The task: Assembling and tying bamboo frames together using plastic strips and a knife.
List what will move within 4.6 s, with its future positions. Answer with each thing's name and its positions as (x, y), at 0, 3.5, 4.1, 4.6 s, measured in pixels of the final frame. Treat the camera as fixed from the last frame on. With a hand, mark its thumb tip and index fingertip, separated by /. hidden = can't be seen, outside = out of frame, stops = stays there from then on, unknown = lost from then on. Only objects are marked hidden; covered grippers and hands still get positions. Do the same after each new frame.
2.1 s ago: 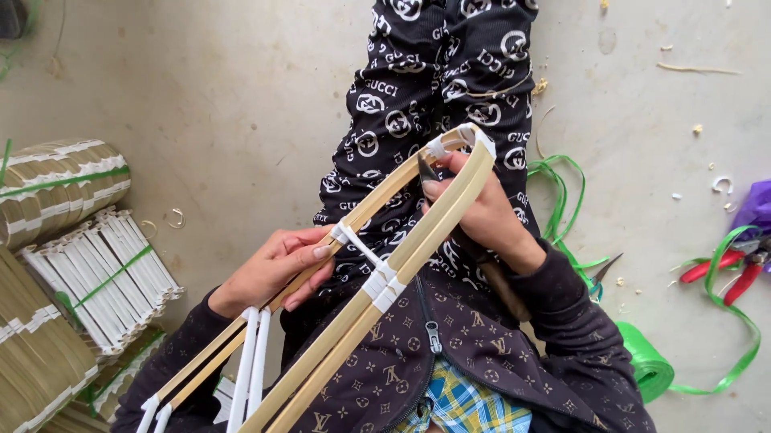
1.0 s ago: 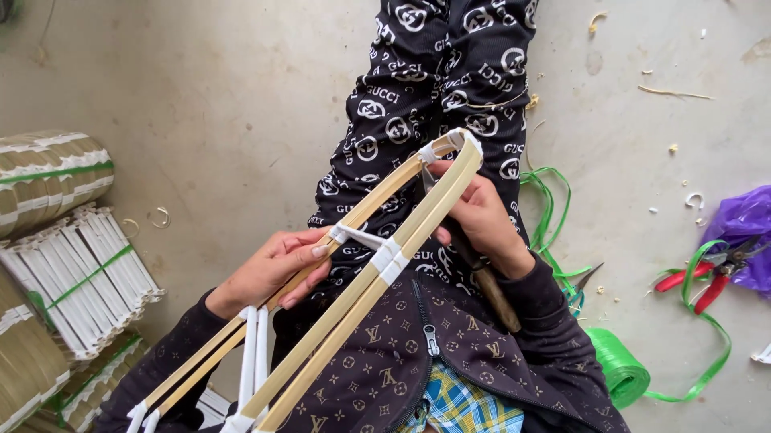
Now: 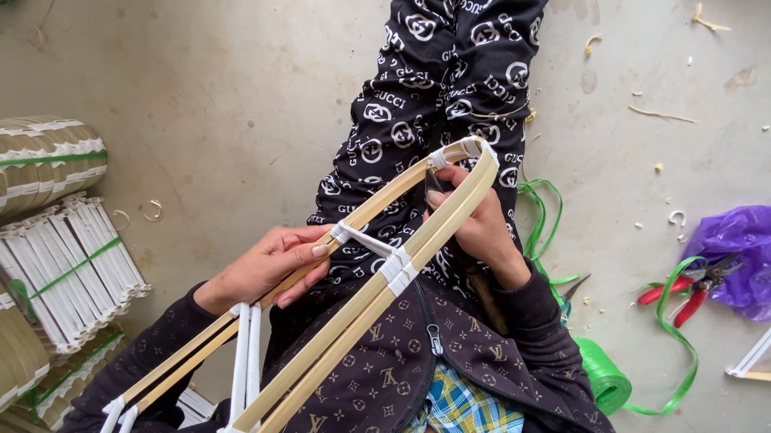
curved bamboo frame with white crossbars: (337, 327) (426, 80) outside outside
knife with wooden handle: (467, 259) hidden (529, 209) (488, 223)
right hand: (433, 200)/(431, 183) (556, 109)/(536, 78) (567, 118)/(531, 91) (496, 137)/(469, 140)

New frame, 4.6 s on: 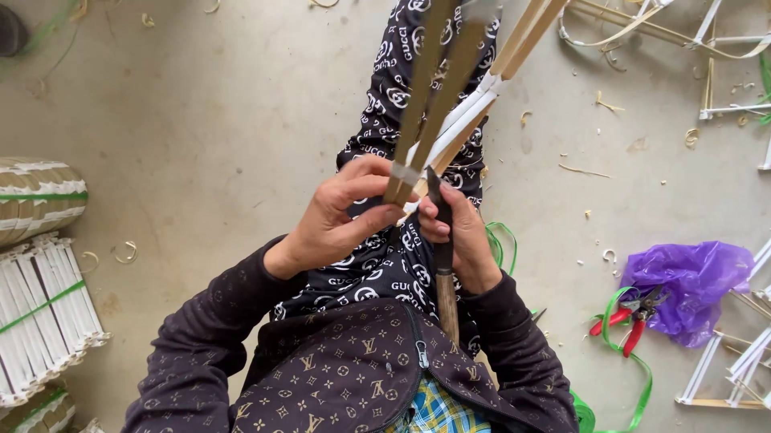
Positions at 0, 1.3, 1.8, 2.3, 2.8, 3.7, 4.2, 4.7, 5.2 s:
curved bamboo frame with white crossbars: (452, 84) (454, 118) (460, 138) (463, 137) (443, 126) (509, 150) (497, 125) (432, 130) (459, 143)
knife with wooden handle: (443, 255) (432, 278) (428, 278) (474, 263) (466, 249) (452, 296) (441, 277) (456, 281) (496, 218)
left hand: (400, 211)/(415, 188) (379, 207)/(407, 203) (359, 219)/(377, 219) (360, 224)/(376, 222) (357, 224)/(376, 222) (372, 240)/(385, 220) (365, 236)/(380, 221) (337, 236)/(356, 224) (336, 244)/(353, 231)
right hand: (445, 185)/(425, 188) (417, 212)/(401, 212) (415, 214)/(393, 219) (399, 234)/(408, 204) (401, 227)/(392, 206) (398, 222)/(388, 211) (405, 210)/(390, 200) (421, 207)/(416, 186) (414, 193)/(404, 155)

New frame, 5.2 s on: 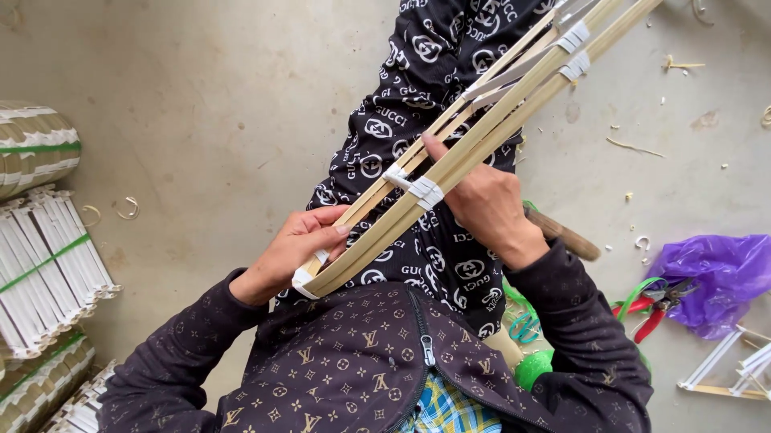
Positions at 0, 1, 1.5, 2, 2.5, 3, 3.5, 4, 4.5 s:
curved bamboo frame with white crossbars: (500, 120) (494, 109) (496, 102) (461, 104) (483, 123) (487, 125) (455, 107) (460, 103) (460, 140)
knife with wooden handle: (532, 216) (495, 262) (444, 286) (431, 279) (433, 272) (429, 272) (436, 274) (442, 260) (453, 260)
left hand: (346, 230)/(366, 213) (355, 223)/(376, 205) (363, 191)/(378, 198) (354, 213)/(369, 215) (351, 221)/(359, 216) (348, 221)/(356, 217) (340, 230)/(351, 226) (334, 232)/(345, 230) (322, 243)/(337, 241)
right hand: (438, 176)/(431, 132) (513, 189)/(484, 175) (402, 225)/(389, 194) (387, 217)/(379, 195) (384, 208)/(373, 202) (376, 212)/(365, 202) (393, 195)/(383, 193) (401, 190)/(388, 187) (418, 186)/(411, 179)

